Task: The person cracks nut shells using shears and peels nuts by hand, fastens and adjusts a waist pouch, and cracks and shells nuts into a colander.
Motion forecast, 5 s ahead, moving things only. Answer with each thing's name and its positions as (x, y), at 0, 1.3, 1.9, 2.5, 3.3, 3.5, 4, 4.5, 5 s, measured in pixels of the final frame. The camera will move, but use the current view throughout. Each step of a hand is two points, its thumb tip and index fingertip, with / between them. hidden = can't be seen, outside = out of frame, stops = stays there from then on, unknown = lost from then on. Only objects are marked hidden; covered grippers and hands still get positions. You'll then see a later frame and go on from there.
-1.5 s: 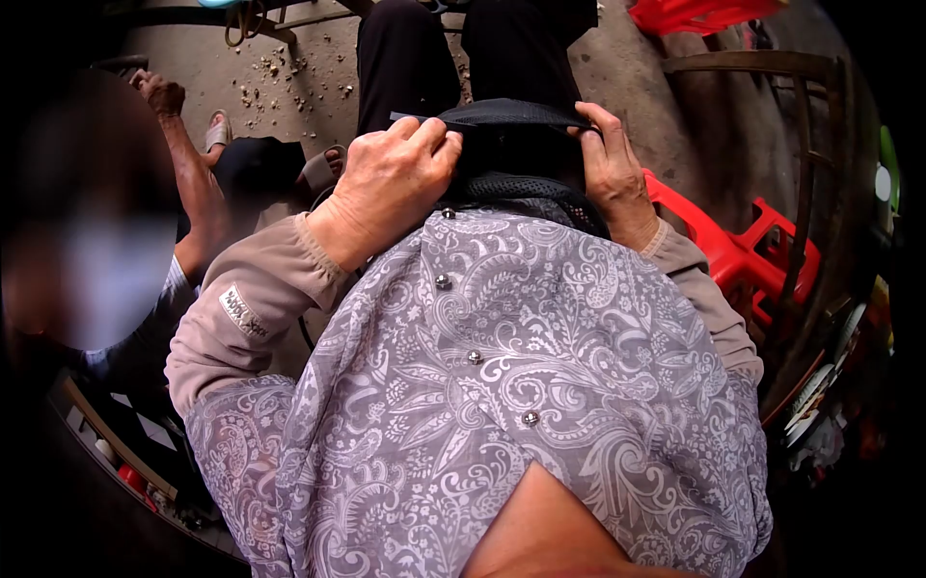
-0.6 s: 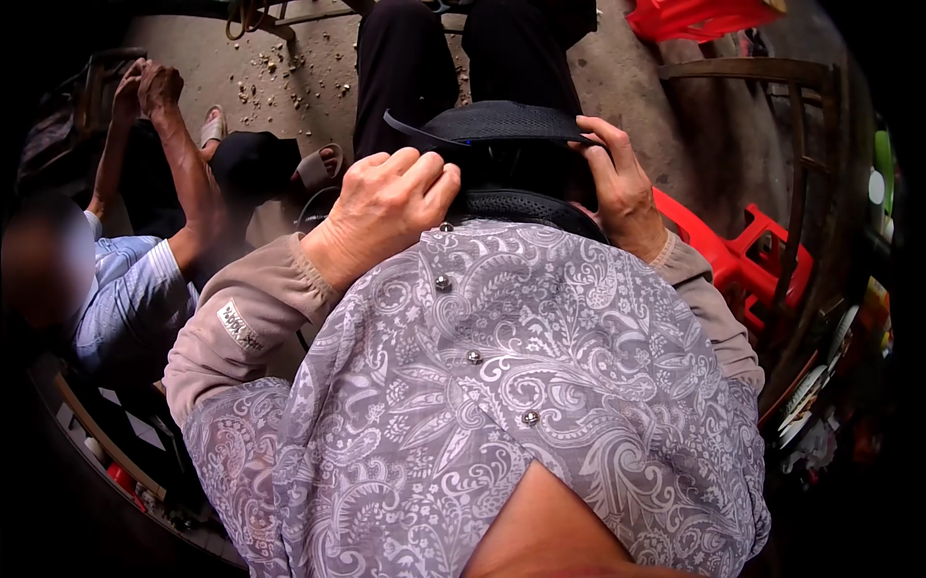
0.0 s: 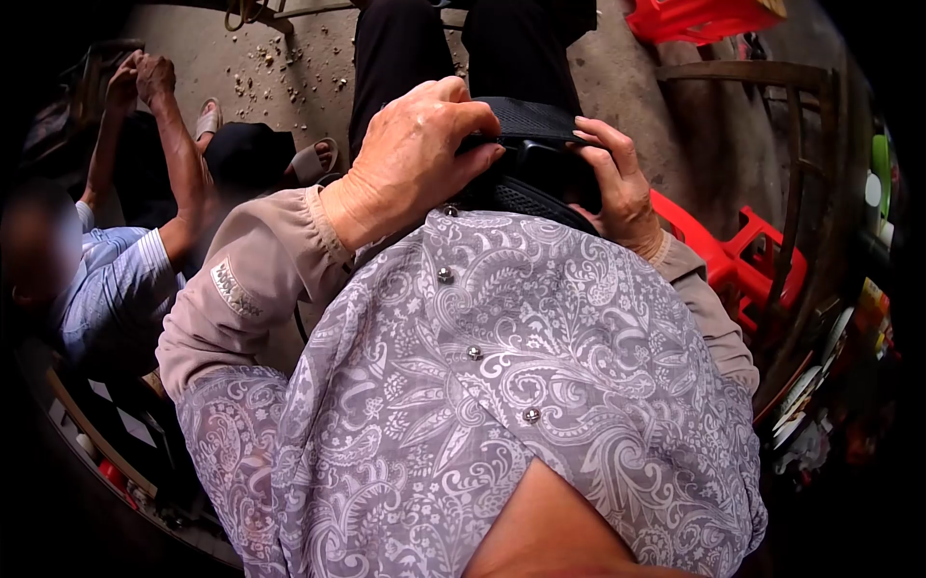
left hand: (489, 148)/(490, 127) (488, 149)/(483, 135) (513, 135)/(489, 127) (506, 187)/(483, 126) (493, 184)/(461, 128) (492, 184)/(458, 129) (513, 154)/(471, 141) (502, 146)/(492, 139) (477, 134)/(506, 119)
right hand: (576, 198)/(578, 148) (571, 198)/(572, 153) (567, 203)/(571, 157) (552, 188)/(550, 149) (535, 196)/(524, 134) (527, 198)/(513, 136) (521, 177)/(507, 115) (522, 173)/(507, 104) (543, 163)/(530, 103)

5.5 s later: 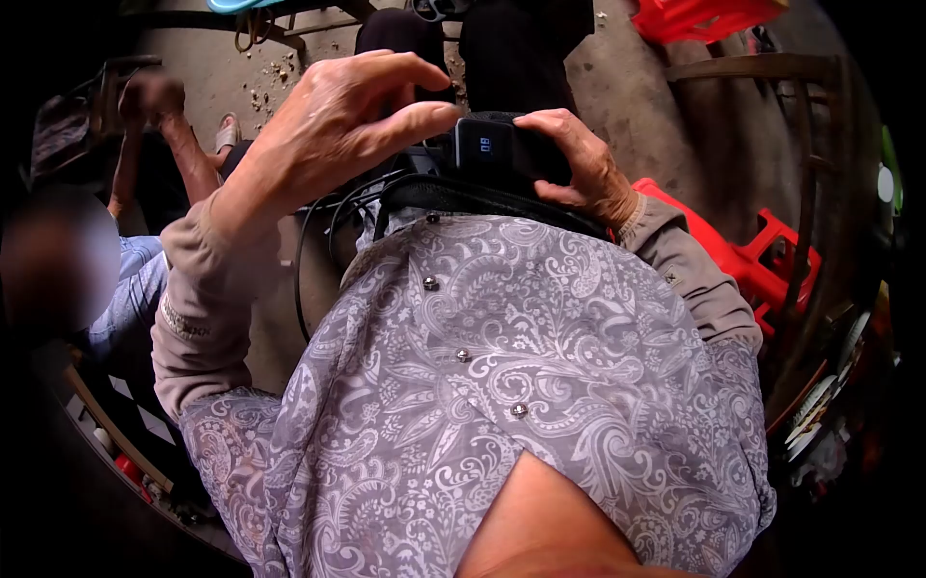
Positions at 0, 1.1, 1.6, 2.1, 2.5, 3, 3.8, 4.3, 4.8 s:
left hand: (455, 118)/(440, 87) (420, 172)/(441, 127) (431, 187)/(452, 125) (437, 190)/(456, 129) (432, 194)/(459, 130) (446, 196)/(471, 132) (391, 133)/(396, 123) (415, 146)/(419, 132) (414, 139)/(417, 129)
right hand: (541, 177)/(523, 120) (533, 182)/(518, 126) (529, 182)/(517, 127) (533, 179)/(521, 122) (566, 158)/(540, 121) (539, 163)/(520, 127) (538, 195)/(518, 136) (553, 194)/(536, 134) (569, 195)/(555, 145)

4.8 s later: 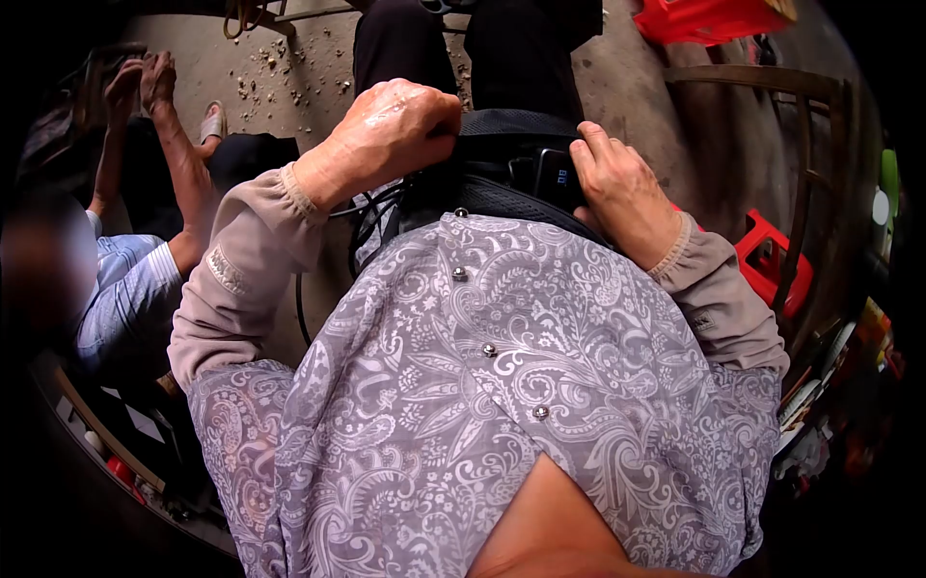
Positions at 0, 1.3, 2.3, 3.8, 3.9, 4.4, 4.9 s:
left hand: (440, 140)/(443, 129) (430, 181)/(448, 161) (434, 229)/(435, 225) (424, 141)/(424, 129) (424, 142)/(424, 131) (354, 186)/(352, 176) (366, 173)/(368, 167)
right hand: (587, 203)/(580, 155) (597, 208)/(592, 154) (591, 203)/(590, 152) (608, 204)/(596, 161) (602, 200)/(592, 157) (547, 181)/(529, 141) (568, 178)/(548, 138)

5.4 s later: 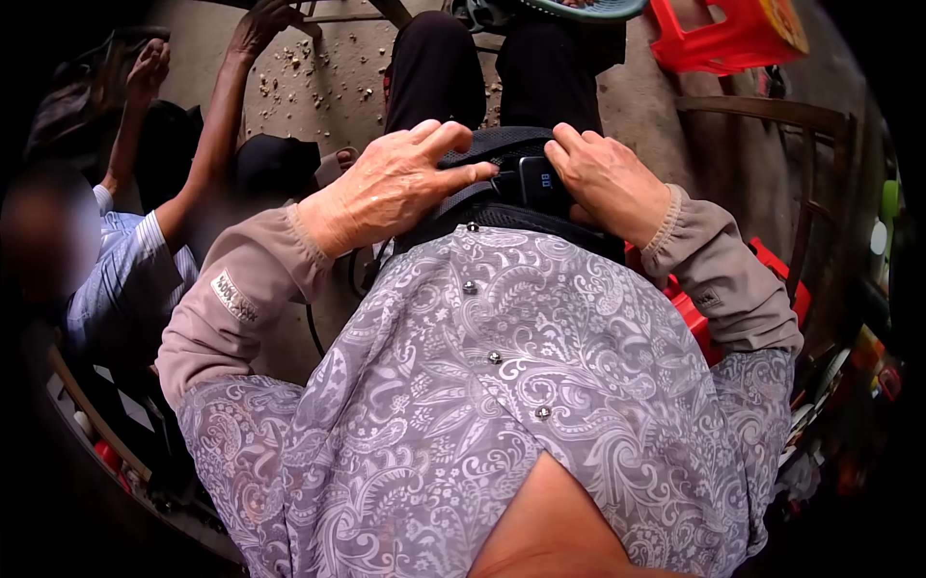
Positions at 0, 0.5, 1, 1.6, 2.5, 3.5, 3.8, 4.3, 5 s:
left hand: (445, 176)/(495, 166) (473, 167)/(506, 161) (487, 171)/(495, 162) (468, 176)/(479, 170) (447, 176)/(477, 162) (442, 199)/(477, 184) (400, 112)/(426, 96) (412, 145)/(430, 132) (603, 193)/(609, 177)
right hand: (580, 199)/(566, 162) (562, 178)/(563, 166) (556, 175)/(559, 162) (548, 176)/(546, 164) (565, 192)/(558, 177) (602, 201)/(596, 187) (603, 168)/(609, 159) (604, 214)/(597, 200) (619, 186)/(620, 188)

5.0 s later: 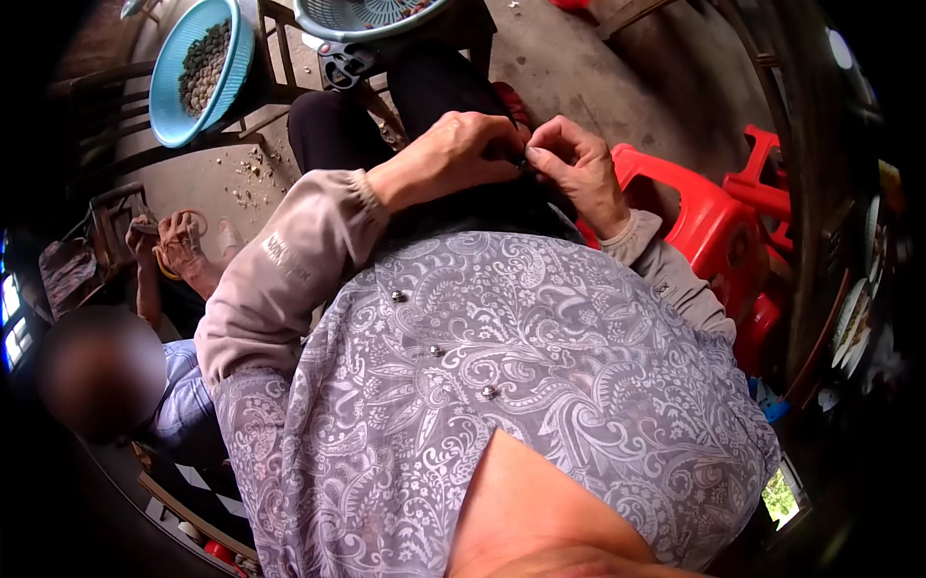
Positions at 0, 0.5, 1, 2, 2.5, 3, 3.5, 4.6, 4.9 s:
black-handled shears: (339, 61) (339, 61) (339, 61) (339, 61) (323, 50) (307, 63) (316, 52) (124, 151) (184, 48)
left hand: (514, 168)/(516, 149) (471, 145)/(470, 141) (368, 189)/(366, 186) (307, 103)/(311, 98) (377, 55)/(350, 58) (355, 56)/(311, 67) (343, 41)/(324, 65) (143, 139)/(116, 126) (196, 61)/(182, 51)
right hand: (531, 152)/(534, 153) (513, 191)/(521, 176) (498, 192)/(499, 163) (453, 175)/(450, 157) (453, 161)/(452, 147) (421, 155)/(422, 143) (409, 162)/(409, 149) (413, 136)/(415, 125) (406, 115)/(409, 104)

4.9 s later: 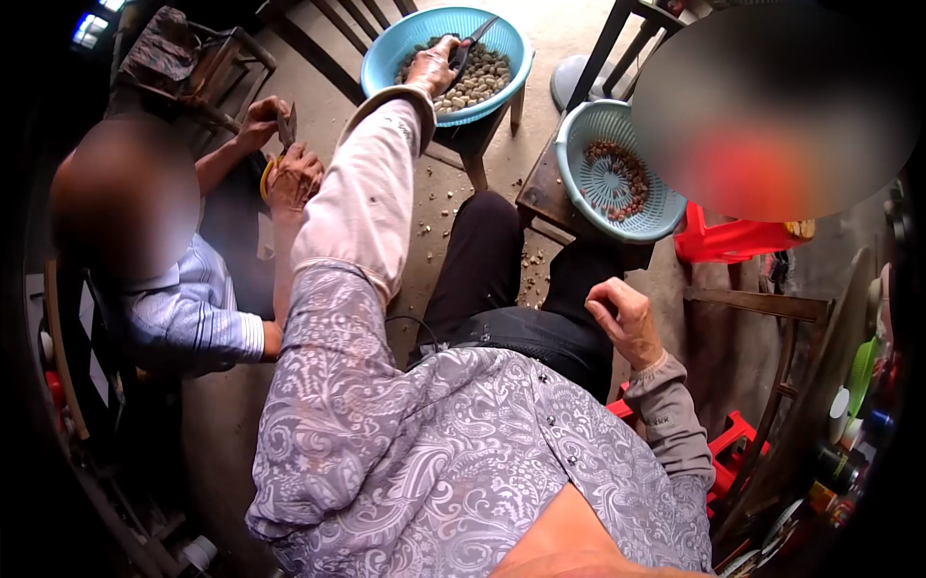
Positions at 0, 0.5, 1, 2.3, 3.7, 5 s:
black-handled shears: (464, 49) (478, 68) (464, 49) (594, 289) (502, 294) (538, 188)
small brown nut: hidden hidden hidden (649, 297) (530, 274) (554, 256)
left hand: (459, 69)/(459, 47) (467, 79)/(469, 61) (462, 71)/(450, 53) (578, 313)/(593, 286) (494, 312)/(495, 298) (536, 207)/(521, 186)
right hand: (590, 305)/(597, 300) (600, 300)/(605, 296) (611, 304)/(615, 300) (654, 302)/(651, 291) (530, 271)/(531, 274) (559, 264)/(555, 254)

